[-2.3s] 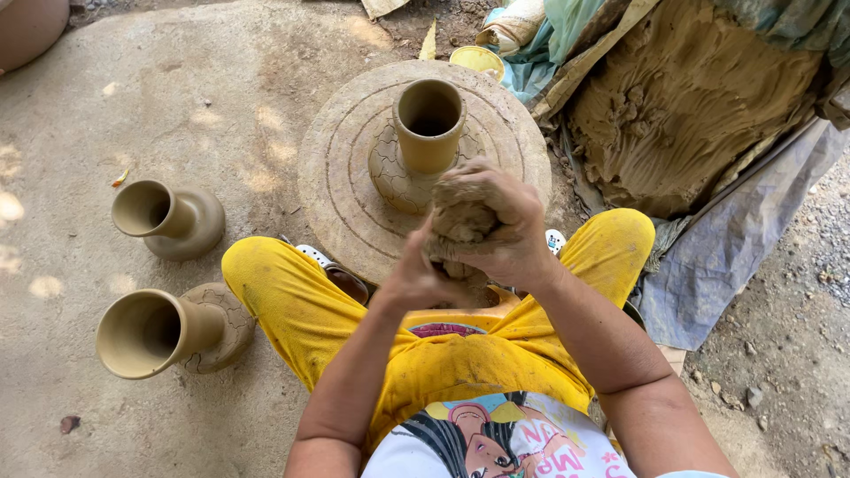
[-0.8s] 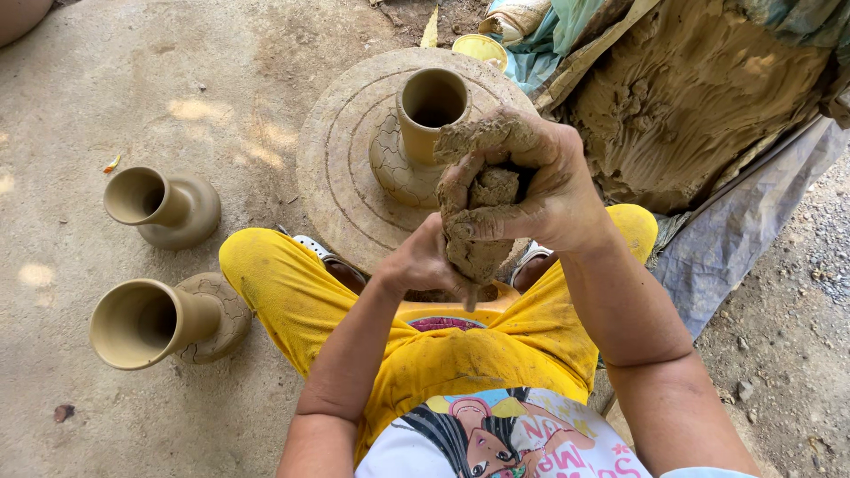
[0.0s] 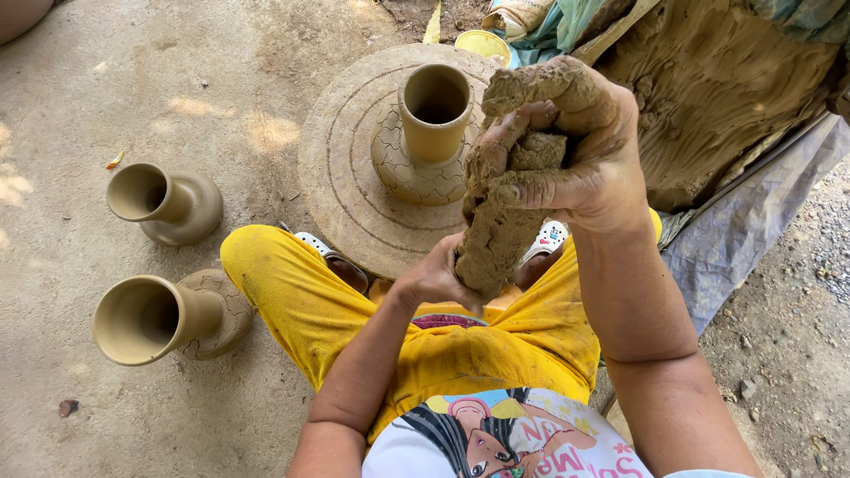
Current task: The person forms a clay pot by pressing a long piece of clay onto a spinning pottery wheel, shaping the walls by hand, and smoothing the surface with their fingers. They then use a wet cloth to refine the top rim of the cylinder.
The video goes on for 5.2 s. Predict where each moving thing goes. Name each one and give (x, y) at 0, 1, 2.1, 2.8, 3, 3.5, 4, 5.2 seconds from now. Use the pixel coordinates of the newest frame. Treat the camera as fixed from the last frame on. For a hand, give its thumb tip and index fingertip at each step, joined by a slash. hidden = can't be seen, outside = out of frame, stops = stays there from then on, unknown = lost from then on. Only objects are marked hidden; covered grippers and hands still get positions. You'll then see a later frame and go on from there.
long piece of wet clay: (505, 219) (501, 216) (609, 78) (571, 69) (563, 73) stops
clay vase with cracked-pattern body: (428, 137) (428, 137) (428, 137) (438, 115) (437, 121) (433, 121) (434, 122) (435, 112)
left hand: (492, 317)/(510, 253) (472, 298)/(460, 146) (469, 202)/(463, 133) (427, 151)/(447, 95) (426, 156)/(447, 99) (431, 147)/(429, 106) (424, 122)/(397, 91) (422, 134)/(412, 59)
right hand: (506, 195)/(508, 98) (485, 234)/(490, 160) outside outside (657, 4)/outside (661, 11)/outside (660, 20)/(683, 3) (652, 8)/outside

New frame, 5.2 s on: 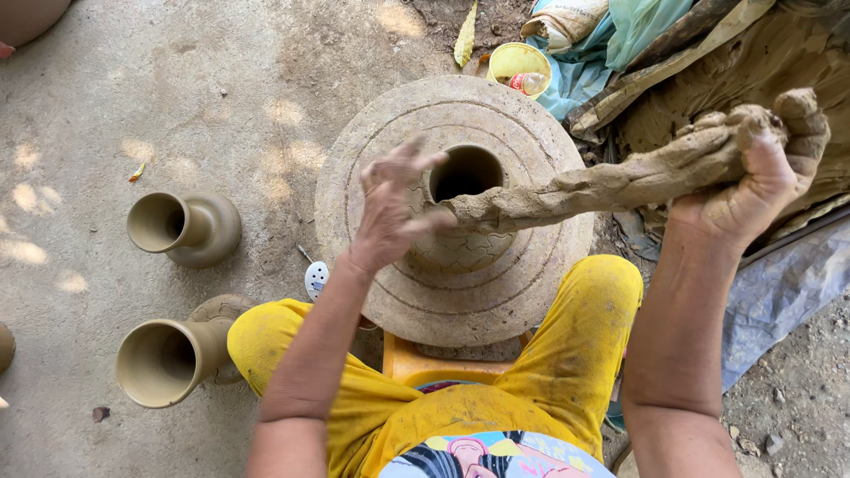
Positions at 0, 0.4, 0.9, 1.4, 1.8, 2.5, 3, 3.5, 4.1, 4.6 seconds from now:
long piece of wet clay: (618, 183) (620, 176) (619, 155) (620, 147) (614, 144) (606, 136) (591, 143) (593, 175) (588, 174) (573, 163)
left hand: (445, 218)/(437, 158) (456, 237)/(487, 161) (460, 242)/(489, 157) (480, 256)/(502, 141) (470, 221)/(498, 146) (503, 212)/(498, 132) (392, 272)/(358, 262) (411, 182)/(375, 149) (469, 240)/(517, 160) (463, 224)/(506, 155)
right hand: (746, 123)/(788, 110) (737, 113)/(774, 101) (724, 83)/(770, 57) (712, 77)/(753, 55) (708, 72)/(743, 54) (708, 54)/(740, 45) (711, 61)/(754, 43) (701, 109)/(742, 91) (667, 116)/(710, 100) (652, 98)/(690, 94)

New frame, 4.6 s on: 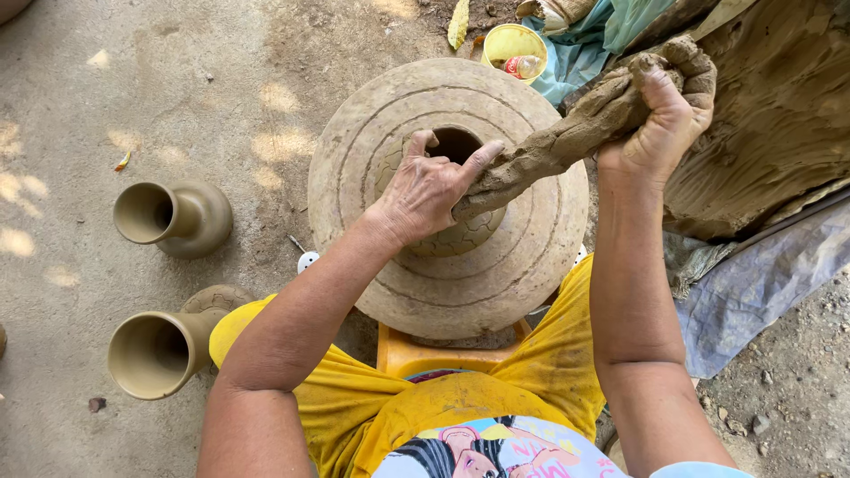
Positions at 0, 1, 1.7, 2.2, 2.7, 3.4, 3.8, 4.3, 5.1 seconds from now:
long piece of wet clay: (568, 139) (560, 133) (558, 132) (553, 127) (545, 132) (547, 145) (537, 152) (543, 148) (548, 151)
clay vase with cracked-pattern body: (449, 193) (445, 184) (447, 186) (449, 184) (450, 184) (444, 181) (437, 181) (448, 177) (459, 174)
left hand: (457, 205)/(499, 132) (461, 210)/(506, 125) (462, 194)/(509, 125) (473, 191)/(514, 118) (486, 212)/(458, 152) (361, 238)/(324, 227) (477, 226)/(494, 110) (454, 232)/(508, 122) (462, 184)/(522, 114)
right hand: (650, 68)/(690, 63) (622, 71)/(645, 59) (612, 71)/(647, 74) (600, 68)/(624, 65) (601, 64)/(623, 56) (578, 157)/(618, 86) (547, 164)/(600, 103) (539, 164)/(593, 115) (536, 165)/(588, 125)

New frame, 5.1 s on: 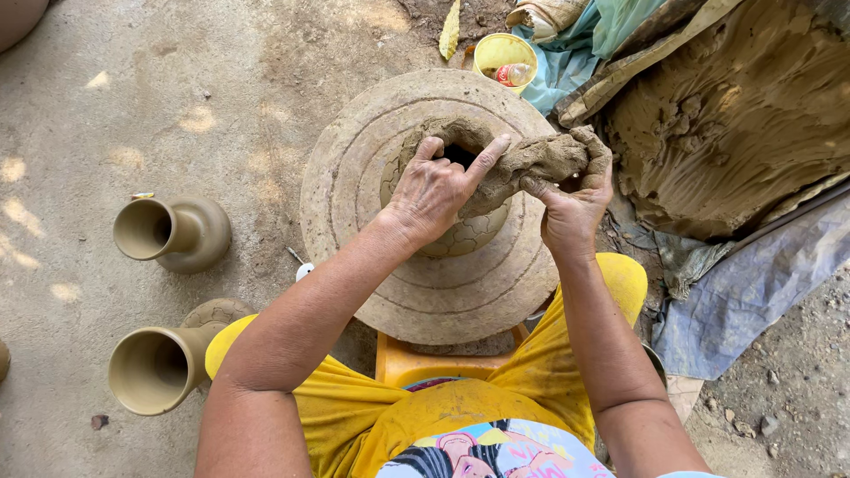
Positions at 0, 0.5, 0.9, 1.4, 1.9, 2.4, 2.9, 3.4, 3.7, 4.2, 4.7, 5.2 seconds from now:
long piece of wet clay: (534, 162) (534, 174) (532, 178) (532, 188) (505, 184) (502, 193) (798, 277) (734, 137) stops
clay vase with cracked-pattern body: (449, 187) (448, 187) (448, 185) (449, 187) (450, 189) (457, 190) (465, 192) (478, 187) (464, 188) (466, 187) (463, 189) (456, 189)
left hand: (453, 196)/(507, 127) (455, 192)/(505, 130) (465, 217)/(508, 131) (469, 210)/(495, 123) (471, 205)/(487, 118) (484, 223)/(493, 122) (470, 231)/(499, 137) (480, 224)/(530, 159) (467, 242)/(498, 132) (480, 236)/(513, 127) (479, 237)/(509, 124) (475, 230)/(496, 132)
right hand: (524, 176)/(573, 135) (522, 187)/(571, 149) (521, 191)/(569, 155) (524, 207)/(579, 174) (498, 204)/(499, 168) (507, 203)/(509, 196) (739, 202)/(839, 173) (599, 163)/(649, 128) (512, 209)/(527, 182) (510, 217)/(526, 198) (501, 231)/(525, 213) (501, 242)/(527, 216)

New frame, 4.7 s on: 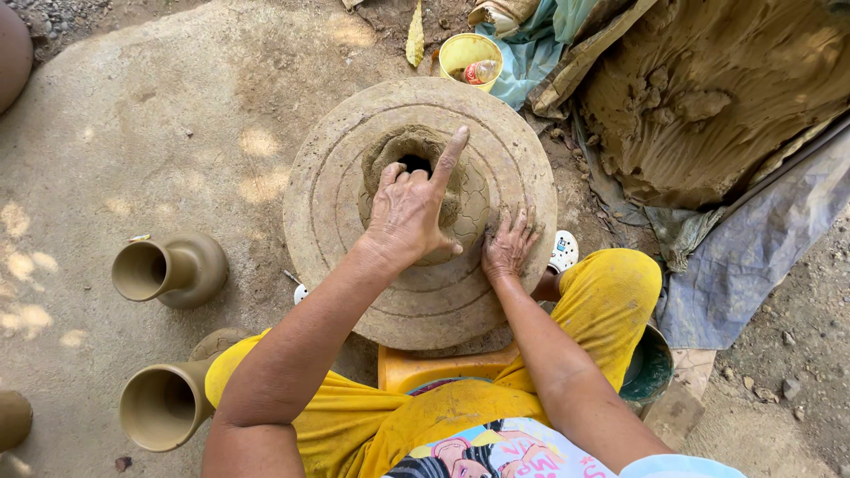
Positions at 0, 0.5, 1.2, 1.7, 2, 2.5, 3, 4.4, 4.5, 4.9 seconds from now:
clay vase with cracked-pattern body: (425, 194) (421, 195) (417, 196) (413, 198) (412, 200) (412, 201) (411, 206) (404, 201) stops
left hand: (452, 239)/(456, 125) (448, 232)/(449, 133) (456, 252)/(452, 126) (461, 245)/(444, 129) (455, 236)/(447, 132) (466, 232)/(445, 127) (385, 157)/(360, 128) (458, 206)/(373, 183) stops
right hand: (486, 228)/(508, 207) (487, 239)/(508, 210) (499, 237)/(521, 214) (511, 222)/(533, 207) (503, 237)/(529, 220) (510, 222)/(540, 202) (432, 133)/(410, 102) (409, 139)/(401, 129) (411, 138)/(406, 128) (443, 140)/(431, 140)

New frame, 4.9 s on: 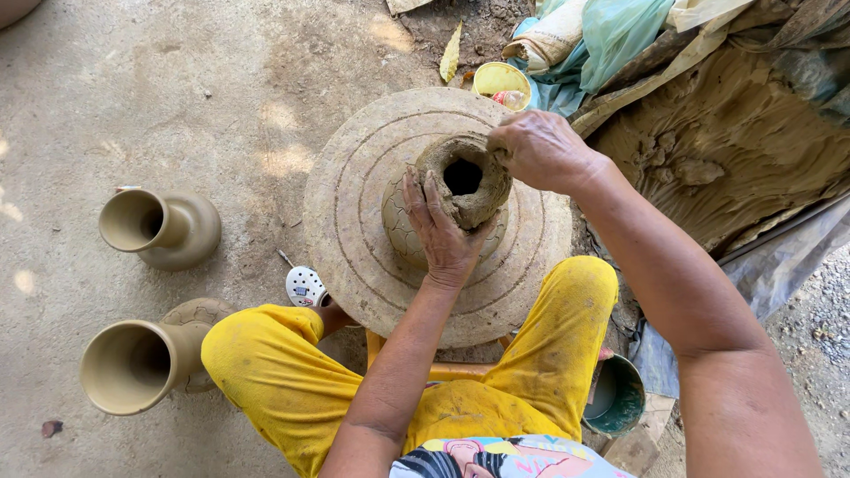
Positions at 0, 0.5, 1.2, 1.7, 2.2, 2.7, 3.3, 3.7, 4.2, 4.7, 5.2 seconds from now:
left hand: (501, 217)/(429, 178) (494, 232)/(415, 179) (471, 219)/(412, 165) (419, 183)/(393, 141) (500, 223)/(414, 153) (503, 210)/(429, 159) (498, 220)/(425, 155) (459, 174)/(397, 118) (467, 168)/(490, 108) (453, 147)/(482, 109) (444, 155)/(468, 90)
right hand: (508, 154)/(496, 151) (460, 191)/(458, 177) (510, 222)/(501, 209) (486, 203)/(475, 187) (471, 138)/(466, 132) (509, 158)/(499, 165) (499, 181)/(491, 148) (552, 201)/(570, 168) (512, 294)/(512, 292) (492, 304)/(494, 306) (467, 331)/(459, 309)

